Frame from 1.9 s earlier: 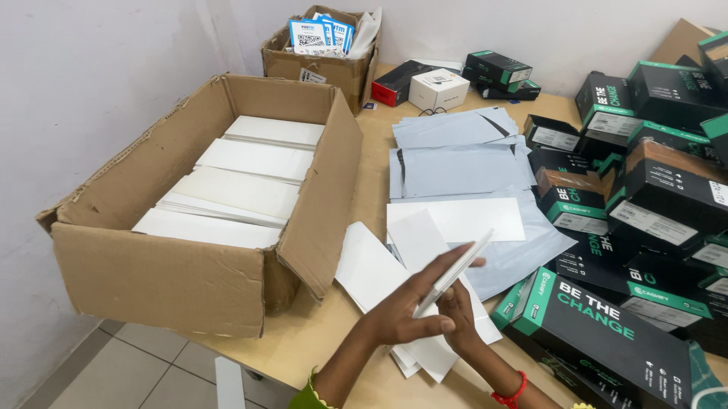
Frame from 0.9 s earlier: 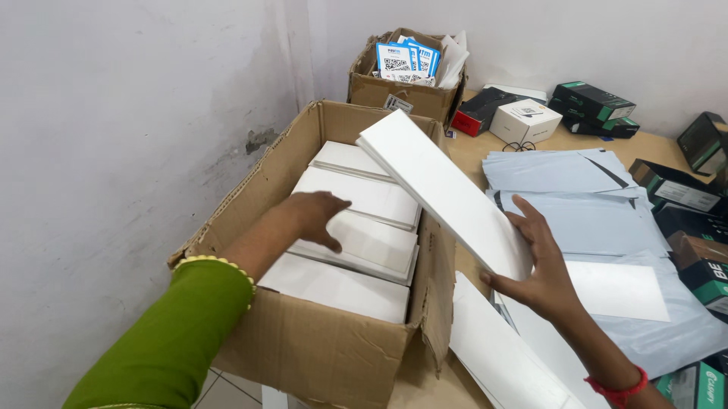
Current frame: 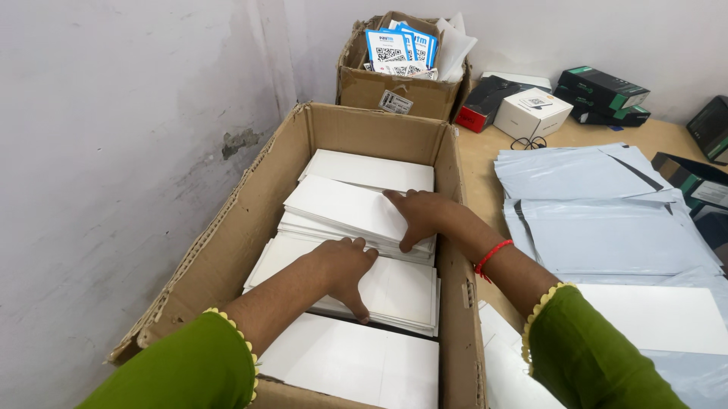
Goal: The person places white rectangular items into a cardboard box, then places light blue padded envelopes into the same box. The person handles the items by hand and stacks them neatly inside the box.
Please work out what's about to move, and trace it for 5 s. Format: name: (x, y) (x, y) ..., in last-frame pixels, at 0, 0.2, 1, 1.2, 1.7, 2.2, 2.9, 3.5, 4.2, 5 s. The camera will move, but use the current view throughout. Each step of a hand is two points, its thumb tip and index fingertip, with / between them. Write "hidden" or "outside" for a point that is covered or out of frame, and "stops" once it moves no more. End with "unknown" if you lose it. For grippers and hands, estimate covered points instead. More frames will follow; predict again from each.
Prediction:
stack of white cards: (355, 210) (357, 213) (379, 226) stops
stack of white cards: hidden hidden hidden hidden outside outside outside outside outside (609, 384)
left hand: (358, 324)/(367, 253) (354, 325)/(367, 254) (386, 268)/(378, 230) (395, 261)/(393, 215) outside outside outside outside outside outside
right hand: (408, 253)/(390, 190) (416, 255)/(390, 197) (387, 218)/(380, 175) (498, 245)/(499, 199) outside/(574, 401) outside outside outside/(699, 347) outside/(598, 400) outside/(628, 406)

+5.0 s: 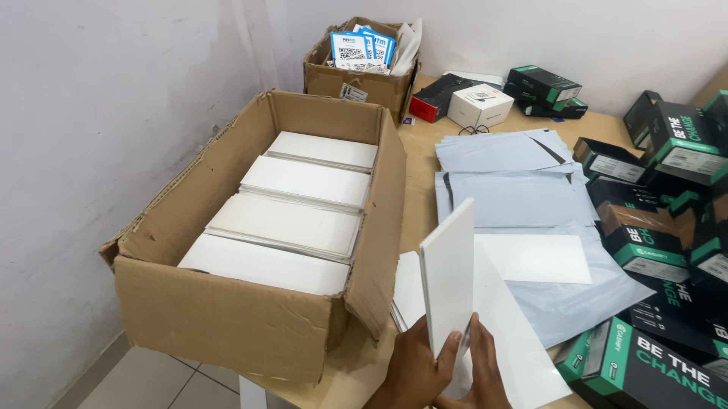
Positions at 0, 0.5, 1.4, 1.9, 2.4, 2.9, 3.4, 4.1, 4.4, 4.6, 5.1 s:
stack of white cards: (449, 284) (372, 154) (314, 148) (321, 143) stops
stack of white cards: hidden hidden hidden hidden (425, 325) (411, 331) (407, 336) (404, 347) (425, 364) (444, 346) (472, 313)
left hand: (459, 335)/(456, 319) (309, 220)/(304, 201) (297, 214)/(289, 200) (286, 188)/(277, 182) (294, 278)/(290, 260) (362, 369)/(362, 344) (365, 360)/(377, 339) (387, 364)/(383, 345) (411, 386)/(409, 368) (447, 375)/(430, 353) (481, 326)/(472, 317)
right hand: (427, 386)/(479, 312) (413, 232)/(445, 158) (364, 168)/(352, 146) (327, 182)/(323, 165) (427, 342)/(430, 303) (416, 381)/(423, 328) (419, 375)/(437, 320) (438, 375)/(436, 347) (474, 353)/(477, 319) (476, 330)/(464, 312) (472, 334)/(461, 311)

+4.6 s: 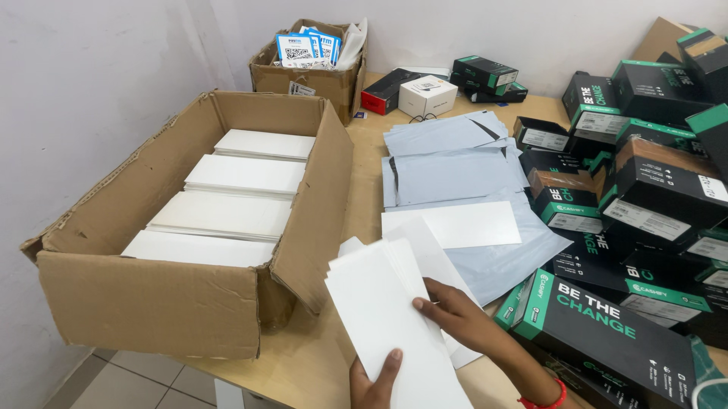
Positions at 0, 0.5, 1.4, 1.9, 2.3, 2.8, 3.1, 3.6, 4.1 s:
stack of white cards: (392, 324) (407, 287) (292, 194) (204, 226) (191, 257) (203, 253) stops
left hand: (397, 352)/(386, 335) (406, 294)/(401, 288) (287, 275)/(308, 237) (308, 275)/(301, 270) (298, 279)/(295, 274) (355, 383)/(357, 379) (361, 359)/(347, 325) (340, 352)/(334, 330) (351, 350)/(354, 336)
right hand: (413, 302)/(408, 289) (413, 308)/(405, 289) (343, 305)/(366, 222) (270, 257)/(261, 198) (254, 277)/(246, 256) (389, 303)/(396, 271) (373, 376)/(387, 324) (372, 360)/(380, 316) (375, 367)/(384, 319)

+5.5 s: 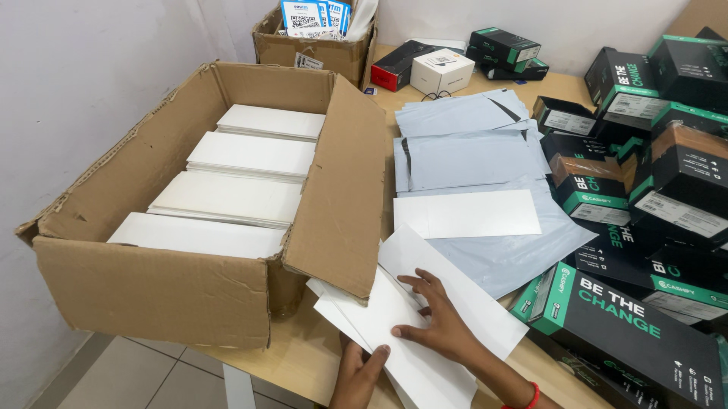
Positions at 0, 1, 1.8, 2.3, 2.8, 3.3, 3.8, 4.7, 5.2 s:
stack of white cards: (398, 335) (433, 330) (490, 294) (462, 252) (426, 292) (347, 295) (256, 158) (228, 194) (227, 200)
left hand: (384, 347)/(379, 329) (403, 339)/(351, 305) (483, 332)/(425, 268) (445, 272)/(426, 231) (456, 324)/(363, 260) (368, 306)/(291, 226) (287, 249)/(273, 270) (283, 255)/(269, 276) (279, 264)/(269, 262)
right hand: (394, 333)/(399, 276) (418, 310)/(418, 280) (493, 275)/(505, 280) (467, 279)/(476, 250) (433, 321)/(426, 299) (395, 371)/(388, 297) (318, 226)/(336, 147) (280, 237)/(271, 161) (337, 215)/(340, 169)

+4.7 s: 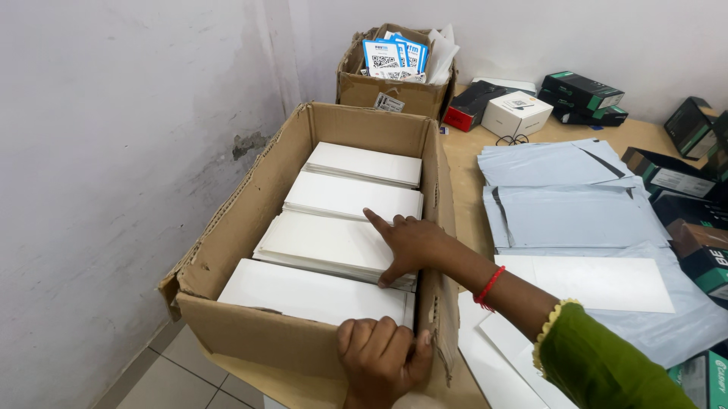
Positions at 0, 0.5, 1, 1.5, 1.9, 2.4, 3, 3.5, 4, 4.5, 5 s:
stack of white cards: (336, 244) (345, 257) stops
stack of white cards: (506, 358) (506, 358) (481, 359) (483, 369) (521, 368) (553, 302) (535, 335) (501, 310) (439, 239) (325, 291) (316, 306)
left hand: (423, 326)/(403, 348) (415, 334)/(402, 330) outside/(455, 377) outside/(457, 393) outside outside/(479, 349) (587, 363)/(570, 345) (518, 338)/(512, 331) (493, 358)/(456, 305) (515, 342)/(479, 303) (539, 360)/(517, 316)
right hand: (385, 291)/(370, 208) (464, 277)/(464, 227) (511, 402)/(511, 357) (481, 362)/(495, 319) (519, 337)/(514, 328) (606, 314)/(595, 281) (529, 341)/(516, 332) (484, 396)/(540, 316) (502, 348)/(522, 247) (385, 331)/(346, 268) (374, 338)/(343, 290)

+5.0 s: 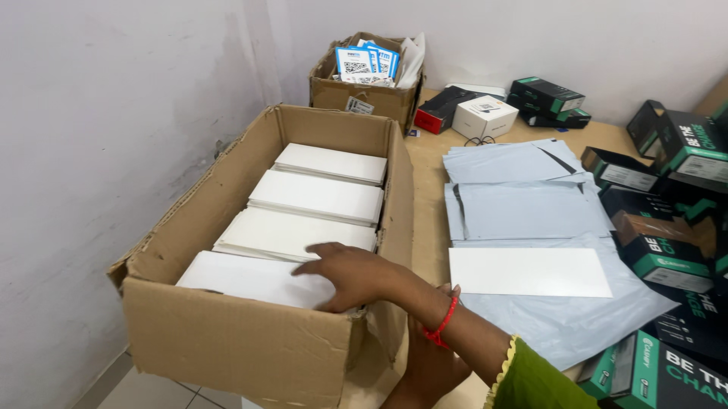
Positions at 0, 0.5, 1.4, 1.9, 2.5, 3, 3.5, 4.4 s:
stack of white cards: (259, 281) (256, 304) stops
single white card: (529, 272) (514, 269) (510, 277) (484, 179) (271, 240) (281, 249) (272, 260) (272, 260)
light blue padded envelopes: (552, 309) (552, 309) (552, 309) (552, 309) (552, 309) (552, 309) (545, 299) (538, 301)
left hand: (479, 336)/(458, 294) (472, 343)/(459, 301) (482, 334)/(457, 283) (486, 331)/(456, 278) (481, 329)/(459, 282) (476, 326)/(461, 288) (463, 320)/(455, 289) (445, 301)/(425, 271)
right hand: (317, 313)/(290, 268) (539, 302)/(529, 244) (532, 304)/(531, 262) (526, 197)/(532, 194) (312, 256)/(313, 258) (307, 265)/(315, 263) (465, 351)/(453, 312) (493, 376)/(508, 332)

